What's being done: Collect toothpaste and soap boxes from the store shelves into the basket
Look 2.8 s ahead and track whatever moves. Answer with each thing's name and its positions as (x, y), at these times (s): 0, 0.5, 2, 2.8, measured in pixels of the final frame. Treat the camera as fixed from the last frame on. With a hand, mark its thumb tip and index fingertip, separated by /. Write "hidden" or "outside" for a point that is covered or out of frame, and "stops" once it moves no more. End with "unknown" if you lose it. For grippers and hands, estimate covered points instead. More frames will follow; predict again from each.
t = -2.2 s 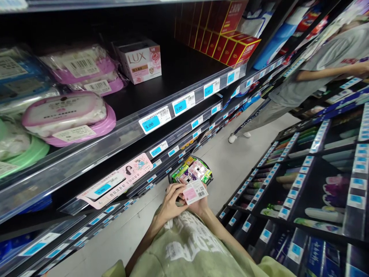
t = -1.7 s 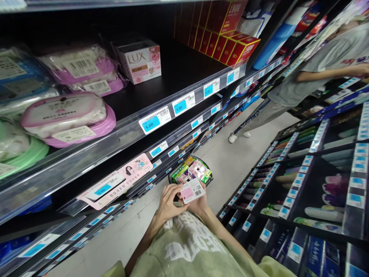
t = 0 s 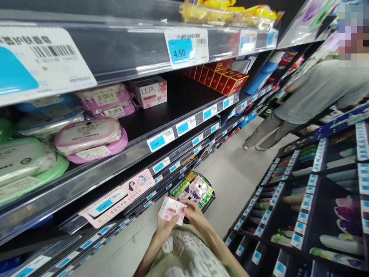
pink LUX soap box: (172, 210) (179, 209) (183, 203) (174, 209)
left hand: (177, 214)/(174, 197) (179, 211)/(180, 196) (173, 211)/(181, 203) (180, 216)/(178, 197)
right hand: (184, 209)/(179, 203) (185, 205)/(178, 197) (190, 194)/(183, 193) (182, 200)/(182, 199)

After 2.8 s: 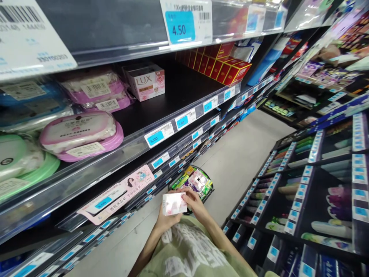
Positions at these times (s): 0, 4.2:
pink LUX soap box: (174, 204) (152, 88)
left hand: (181, 210)/(178, 192) (168, 196)/(173, 193)
right hand: (182, 195)/(181, 193) (192, 210)/(188, 202)

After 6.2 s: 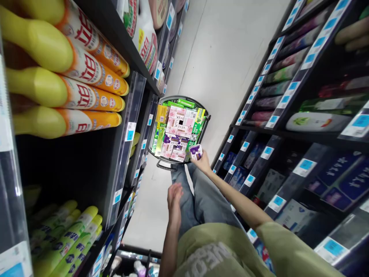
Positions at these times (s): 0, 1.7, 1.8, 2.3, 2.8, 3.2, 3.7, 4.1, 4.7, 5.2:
purple LUX soap box: hidden (196, 162) (202, 169) outside hidden hidden hidden outside hidden hidden
purple LUX soap box: hidden (163, 212) (160, 220) outside outside outside outside hidden hidden outside
left hand: (180, 188)/(177, 185) (162, 208)/(156, 202) (159, 217)/(153, 207) outside/(150, 258) outside/(150, 276) outside unknown

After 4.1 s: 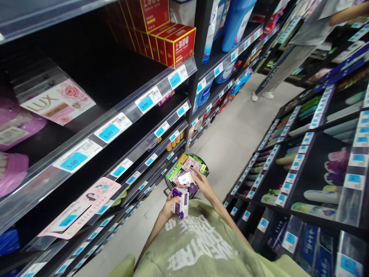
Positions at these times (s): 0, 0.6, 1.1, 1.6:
purple LUX soap box: (187, 182) (185, 181) (184, 176) (202, 175)
purple LUX soap box: (180, 202) (179, 201) (188, 201) (194, 210)
left hand: (180, 197)/(182, 186) (178, 196)/(182, 187) (190, 198)/(187, 184) (199, 209)/(199, 195)
right hand: (191, 173)/(189, 168) (190, 175)/(188, 173) (185, 179)/(185, 171) (209, 172)/(200, 167)

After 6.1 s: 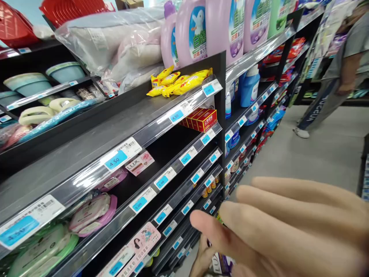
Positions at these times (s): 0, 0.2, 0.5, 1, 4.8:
right hand: (217, 219)/(224, 237) (219, 230)/(244, 254) unknown

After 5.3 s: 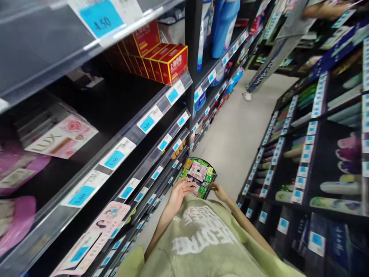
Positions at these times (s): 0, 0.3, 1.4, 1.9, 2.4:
left hand: (184, 181)/(187, 180) (176, 195)/(175, 192) (180, 204)/(179, 202) (179, 206)/(177, 204) (184, 204)/(181, 199)
right hand: (211, 190)/(206, 191) (213, 205)/(216, 205) (219, 212)/(220, 213) (218, 212)/(219, 210) (209, 208)/(211, 200)

